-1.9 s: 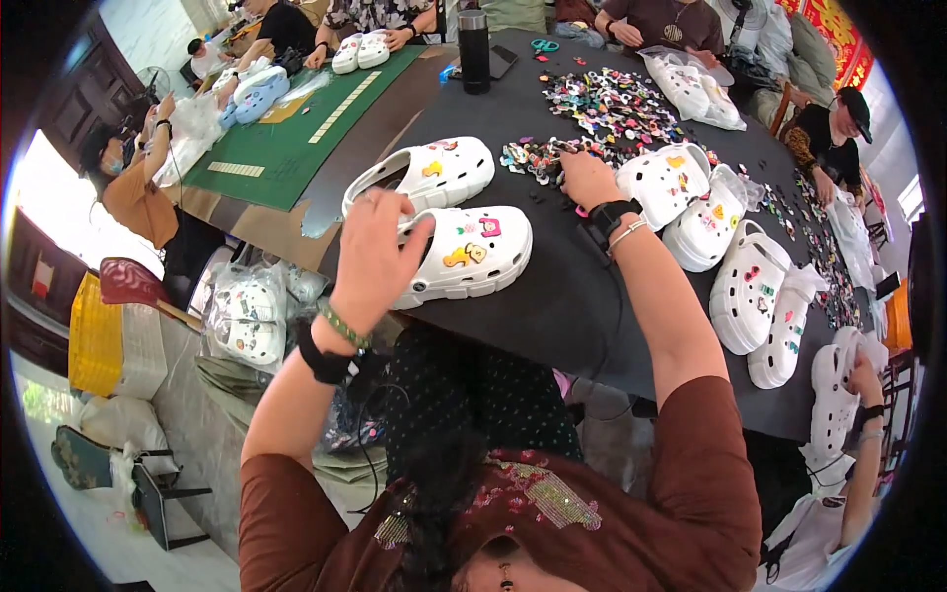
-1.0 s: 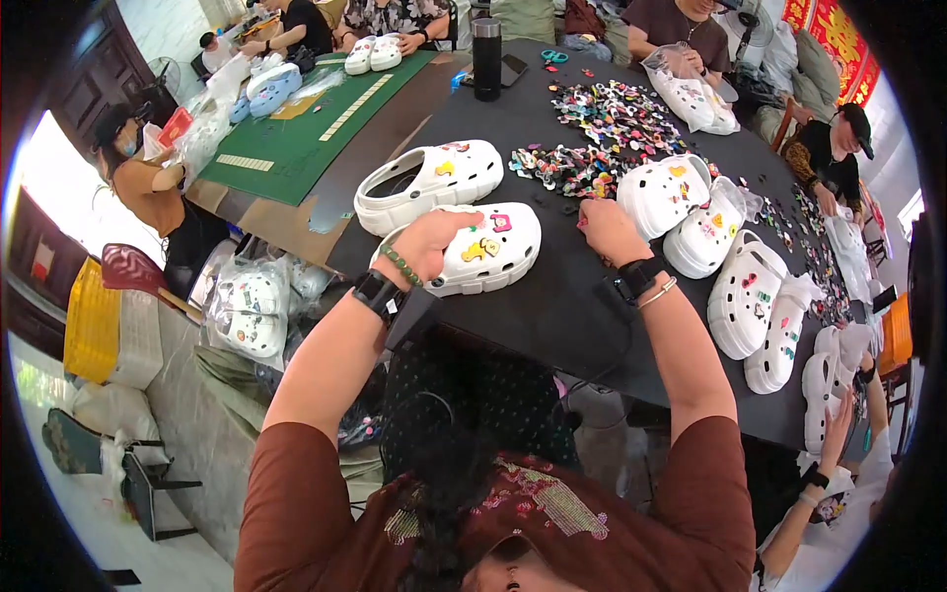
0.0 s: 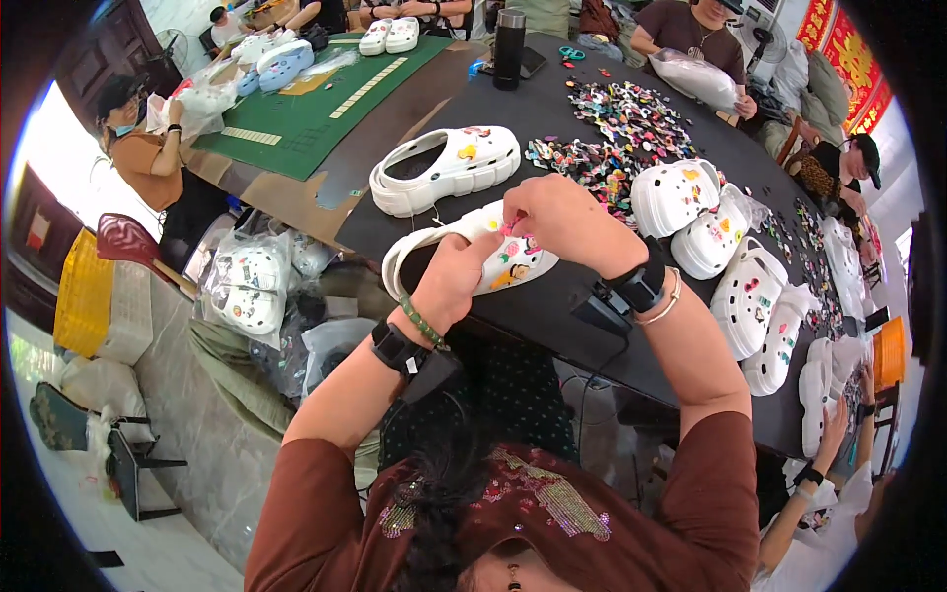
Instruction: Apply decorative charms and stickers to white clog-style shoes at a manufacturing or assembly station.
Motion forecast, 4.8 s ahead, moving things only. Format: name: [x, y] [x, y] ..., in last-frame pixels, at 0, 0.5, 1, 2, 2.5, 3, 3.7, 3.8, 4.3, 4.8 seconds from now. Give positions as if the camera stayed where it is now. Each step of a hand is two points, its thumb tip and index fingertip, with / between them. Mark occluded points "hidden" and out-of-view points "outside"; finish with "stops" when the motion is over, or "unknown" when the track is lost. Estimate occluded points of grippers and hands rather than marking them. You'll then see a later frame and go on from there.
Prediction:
white clog with yellow and pink square charms: [473, 252] [478, 251] [489, 249] [500, 249] [502, 211] [501, 216] [501, 216] [501, 216] [496, 213] [475, 215]
white clog with yellow and orange charms: [448, 167] [448, 167] [448, 167] [448, 167] [448, 167] [448, 167] [448, 167] [448, 167] [451, 164] [425, 168]
small pink charm: [509, 229] [527, 255] [534, 261] [508, 166] [508, 166] [508, 166] [508, 166] [508, 166] hidden hidden
left hand: [500, 233]/[510, 232] [524, 261]/[532, 237] [535, 276]/[546, 241] [524, 238]/[495, 242] [494, 178]/[496, 182] [398, 181]/[412, 188] [431, 187]/[411, 159] [455, 205]/[428, 176] [452, 223]/[423, 209] [425, 219]/[407, 211]
right hand: [520, 225]/[518, 221] [539, 240]/[541, 236] [546, 257]/[536, 210] [599, 293]/[608, 277] [598, 290]/[602, 288] stops

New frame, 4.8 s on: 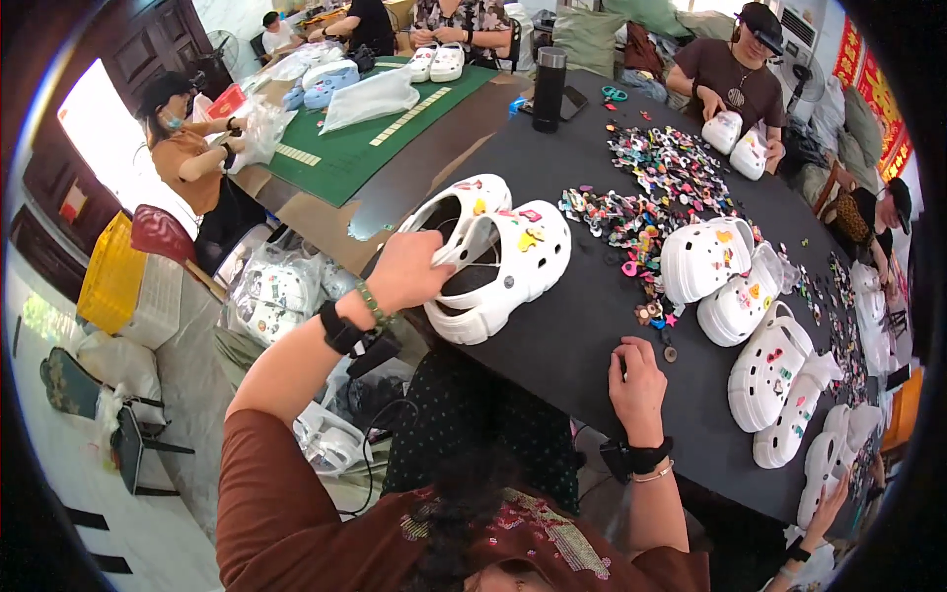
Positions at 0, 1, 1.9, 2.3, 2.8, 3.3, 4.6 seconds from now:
white clog with yellow and pink square charms: [503, 269] [420, 143] [421, 114] stops
white clog with yellow and orange charms: [457, 216] [396, 124] [375, 131] stops
white clog with ice cream charm: [706, 258] [706, 258] [706, 258] [693, 263] [694, 257] [676, 222] [515, 292]
white clog with yellow flower charm: [743, 297] [743, 297] [743, 297] [743, 297] [738, 296] [755, 215] [483, 229]
left hand: [453, 267]/[437, 257] [388, 132]/[375, 129] [691, 236]/[711, 202] [726, 271]/[768, 256] [735, 282]/[742, 265] [734, 193]/[702, 164] [502, 273]/[505, 265]
right hand: [618, 356]/[622, 354] [617, 373]/[623, 367] [603, 364]/[613, 358] [600, 363]/[606, 359] [597, 362]/[601, 353] [603, 358]/[610, 352] [616, 353]/[621, 352]

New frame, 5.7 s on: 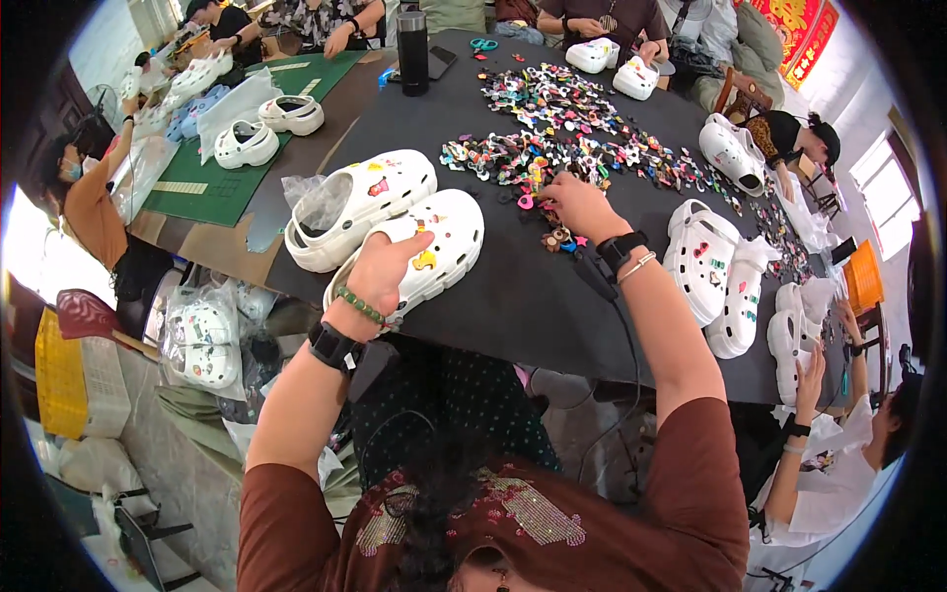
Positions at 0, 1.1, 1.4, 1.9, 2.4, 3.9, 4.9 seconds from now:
round pink charm: hidden hidden [526, 202] [525, 182] [541, 186] [441, 255] [440, 253]
left hand: [434, 232]/[415, 234] [432, 233]/[429, 232] [436, 231]/[421, 230] [439, 234]/[426, 231] [435, 237]/[427, 230] stops
right hand: [555, 203]/[543, 195] [536, 199]/[536, 189] [533, 209]/[527, 195] [538, 186]/[535, 180] [540, 185]/[541, 179] [449, 254]/[447, 250] [443, 243]/[452, 223]

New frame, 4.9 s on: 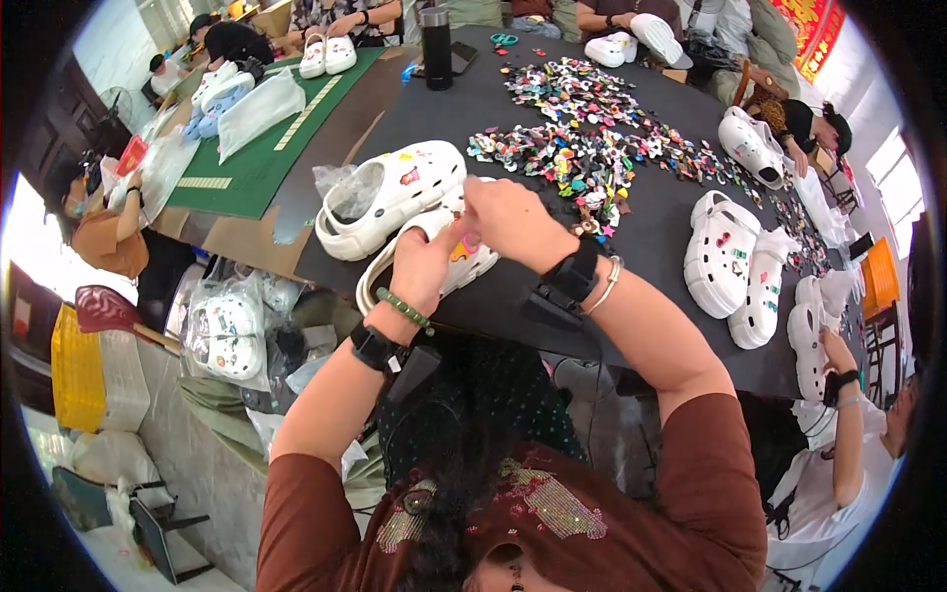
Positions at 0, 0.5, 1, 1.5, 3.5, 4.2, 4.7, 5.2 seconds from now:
white clog with yellow flower charm: [392, 194] [392, 194] [392, 194] [392, 194] [429, 173] stops
left hand: [461, 220]/[464, 219] [465, 234]/[468, 233] [461, 221]/[455, 218] [379, 195]/[370, 200] [441, 161]/[435, 164] [444, 179]/[440, 174] stops
right hand: [473, 234]/[481, 214] [471, 232]/[456, 188] [486, 239]/[479, 204] [531, 170]/[539, 162] [473, 152]/[471, 143] [459, 162]/[458, 154] [462, 162]/[459, 157] [465, 170]/[462, 160]

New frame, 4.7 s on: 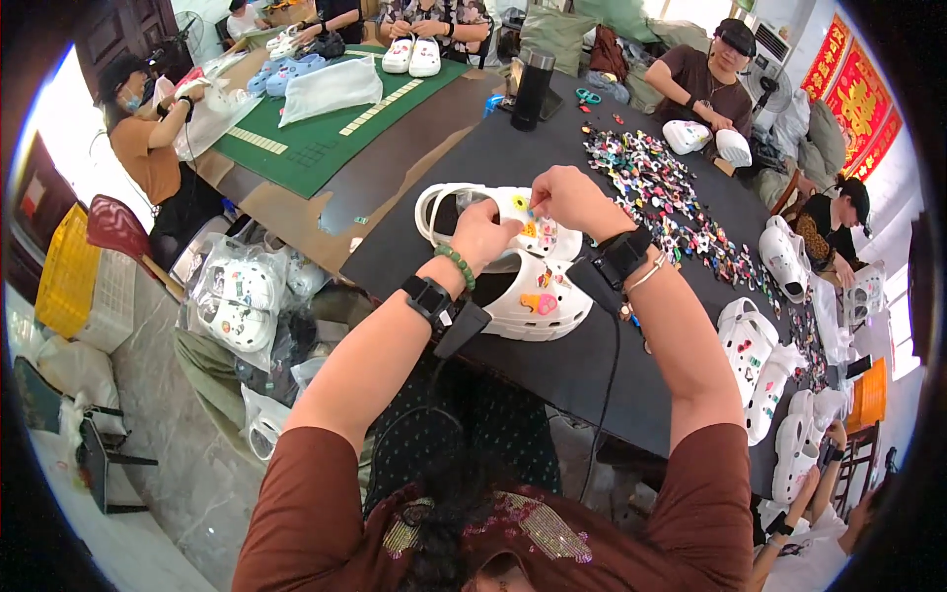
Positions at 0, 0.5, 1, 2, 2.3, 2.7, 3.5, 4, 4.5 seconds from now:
right hand: [540, 211]/[538, 205] [540, 219]/[540, 209] [536, 215]/[531, 181] [540, 215]/[543, 205] [537, 214]/[534, 182] [532, 216]/[532, 185] [532, 219]/[532, 197] [529, 219]/[529, 193] [549, 204]/[546, 180]

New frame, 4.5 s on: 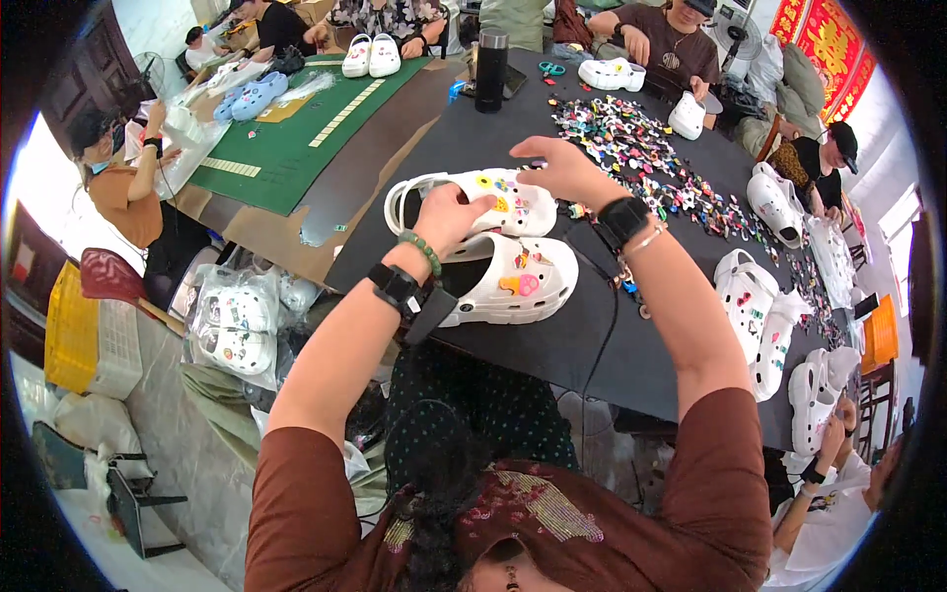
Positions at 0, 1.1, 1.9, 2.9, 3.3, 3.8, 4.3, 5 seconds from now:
white clog with ice cream charm: [499, 278] [511, 282] [502, 281] [500, 302] [500, 301] [499, 299] [493, 298] [505, 304]
small green charm: hidden hidden [606, 230] [545, 279] [561, 281] [566, 290] [554, 299] [545, 289]
left hand: [495, 197]/[486, 199] [482, 265]/[468, 258] [525, 263]/[530, 251] [523, 293]/[537, 272] [546, 307]/[554, 284] [548, 310]/[560, 284] [541, 326]/[553, 290] [528, 311]/[538, 280]
right hand: [521, 183]/[515, 160] [596, 230]/[610, 227] [608, 235]/[612, 224] [551, 278]/[553, 269] [570, 279]/[572, 274] [577, 289]/[569, 268] [566, 293]/[550, 255] [553, 293]/[545, 251]

